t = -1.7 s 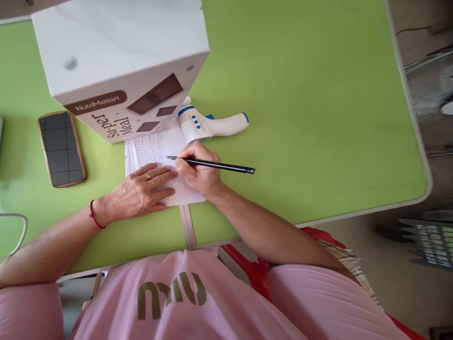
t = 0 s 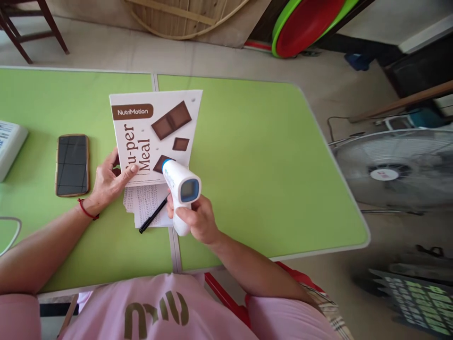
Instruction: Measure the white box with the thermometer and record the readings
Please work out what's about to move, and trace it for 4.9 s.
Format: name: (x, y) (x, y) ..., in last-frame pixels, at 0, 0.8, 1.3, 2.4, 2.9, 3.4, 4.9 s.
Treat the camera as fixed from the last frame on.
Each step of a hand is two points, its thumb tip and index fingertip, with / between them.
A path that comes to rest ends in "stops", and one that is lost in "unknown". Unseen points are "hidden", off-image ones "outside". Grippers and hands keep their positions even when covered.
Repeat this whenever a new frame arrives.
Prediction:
white Super Meal box: (154, 137) (158, 139) (158, 137) (143, 113) (137, 117) (132, 121) (134, 115)
white and blue infrared thermometer: (182, 191) (177, 190) (175, 192) (174, 182) (194, 160) stops
black pen: (154, 214) (154, 214) (154, 214) (154, 214) (154, 214) (154, 214) (191, 195)
right hand: (173, 211)/(172, 204) (169, 208)/(168, 207) (167, 211)/(168, 204) (170, 204)/(172, 179) (196, 168)/(196, 152) (176, 186)/(171, 182) (165, 187)/(173, 194)

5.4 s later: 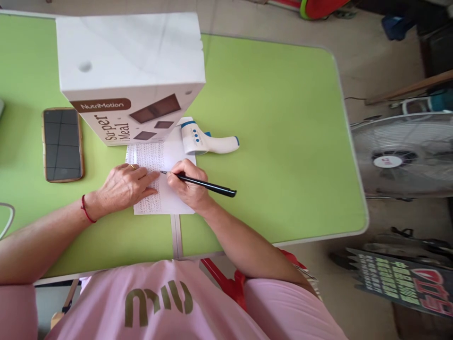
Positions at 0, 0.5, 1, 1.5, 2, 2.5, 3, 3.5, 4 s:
black pen: (200, 183) (200, 183) (203, 183) (204, 182) (205, 182) (207, 181) (204, 182) (175, 195) (148, 200)
left hand: (156, 190)/(154, 175) (156, 190)/(153, 175) (157, 190)/(154, 175) (156, 190)/(154, 175) (156, 190)/(154, 175) (156, 190)/(154, 175) (156, 190)/(154, 175) (136, 169)/(130, 163) unknown
right hand: (167, 173)/(176, 180) (169, 173)/(176, 180) (171, 171)/(178, 177) (172, 171)/(179, 178) (173, 169)/(181, 178) (174, 170)/(183, 178) (172, 170)/(179, 178) (180, 175)/(176, 175) (195, 164)/(187, 146)

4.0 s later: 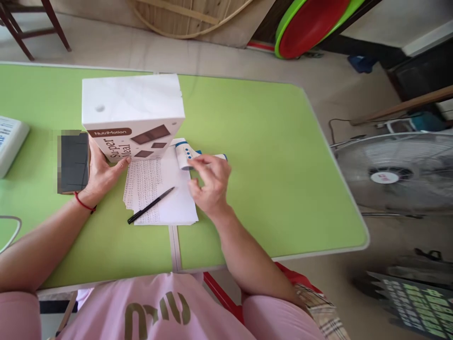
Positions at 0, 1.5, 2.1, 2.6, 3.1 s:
white Super Meal box: hidden (158, 133) (158, 134) (158, 134) (117, 102)
white and blue infrared thermometer: (195, 158) (171, 188) (171, 188) (169, 189) (194, 159)
right hand: (192, 178)/(183, 163) (161, 209)/(163, 200) (162, 210)/(164, 206) (159, 210)/(160, 200) (185, 181)/(189, 159)

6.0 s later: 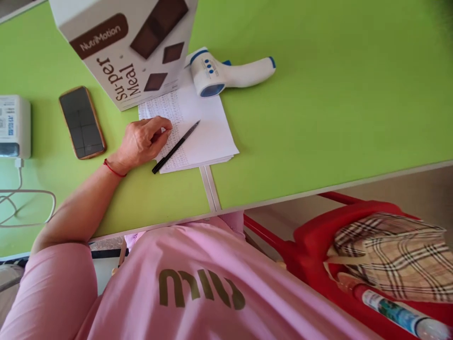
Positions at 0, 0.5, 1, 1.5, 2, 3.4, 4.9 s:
black pen: (176, 147) (176, 147) (176, 147) (175, 150) (249, 111) (224, 127) (228, 127)
left hand: (165, 133)/(168, 133) (163, 133)/(166, 132) (162, 130)/(164, 130) (156, 122)/(157, 122) (181, 153)/(182, 151) (181, 157)/(172, 154) (180, 157)/(171, 155)

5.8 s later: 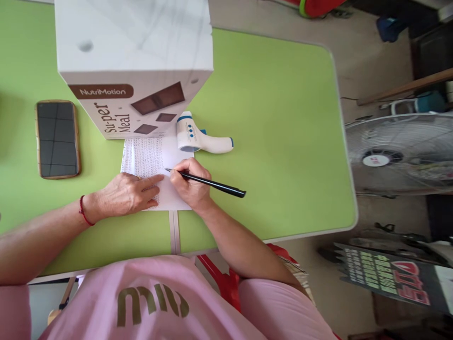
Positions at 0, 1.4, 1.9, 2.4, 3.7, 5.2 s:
white Super Meal box: (134, 68) (134, 74) (133, 76) hidden (153, 94) (155, 92)
white and blue infrared thermometer: (200, 139) (200, 139) (200, 139) (192, 138) (172, 172) (170, 171)
black pen: (206, 182) (163, 212) (139, 198) stops
left hand: (158, 196)/(151, 192) (121, 141)/(92, 110) (129, 145)/(101, 104) unknown
right hand: (171, 170)/(176, 177) (174, 178)/(165, 182) (161, 188)/(154, 188) (205, 154)/(206, 128) (165, 202)/(162, 180) (159, 202)/(160, 182)

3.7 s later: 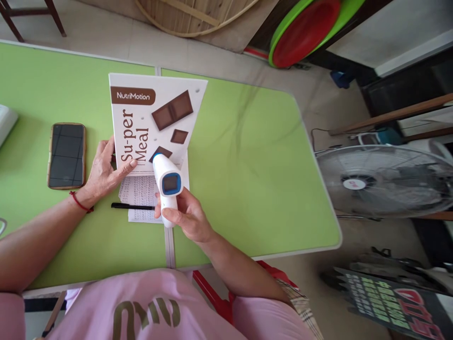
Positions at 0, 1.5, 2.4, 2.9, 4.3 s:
white Super Meal box: (154, 123) (156, 121) (128, 99) (143, 110) (150, 108)
white and blue infrared thermometer: (168, 185) (167, 185) (197, 163) (186, 165) (192, 164)
black pen: (138, 207) (138, 207) (138, 207) (138, 207) (196, 186)
left hand: (137, 164)/(130, 149) (138, 161)/(130, 141) (130, 153)/(117, 137) (125, 151)/(120, 137) (153, 201)/(153, 185)
right hand: (162, 212)/(160, 193) (157, 212)/(158, 195) (197, 173)/(200, 153) (195, 177)/(188, 162) (170, 184)/(173, 183)

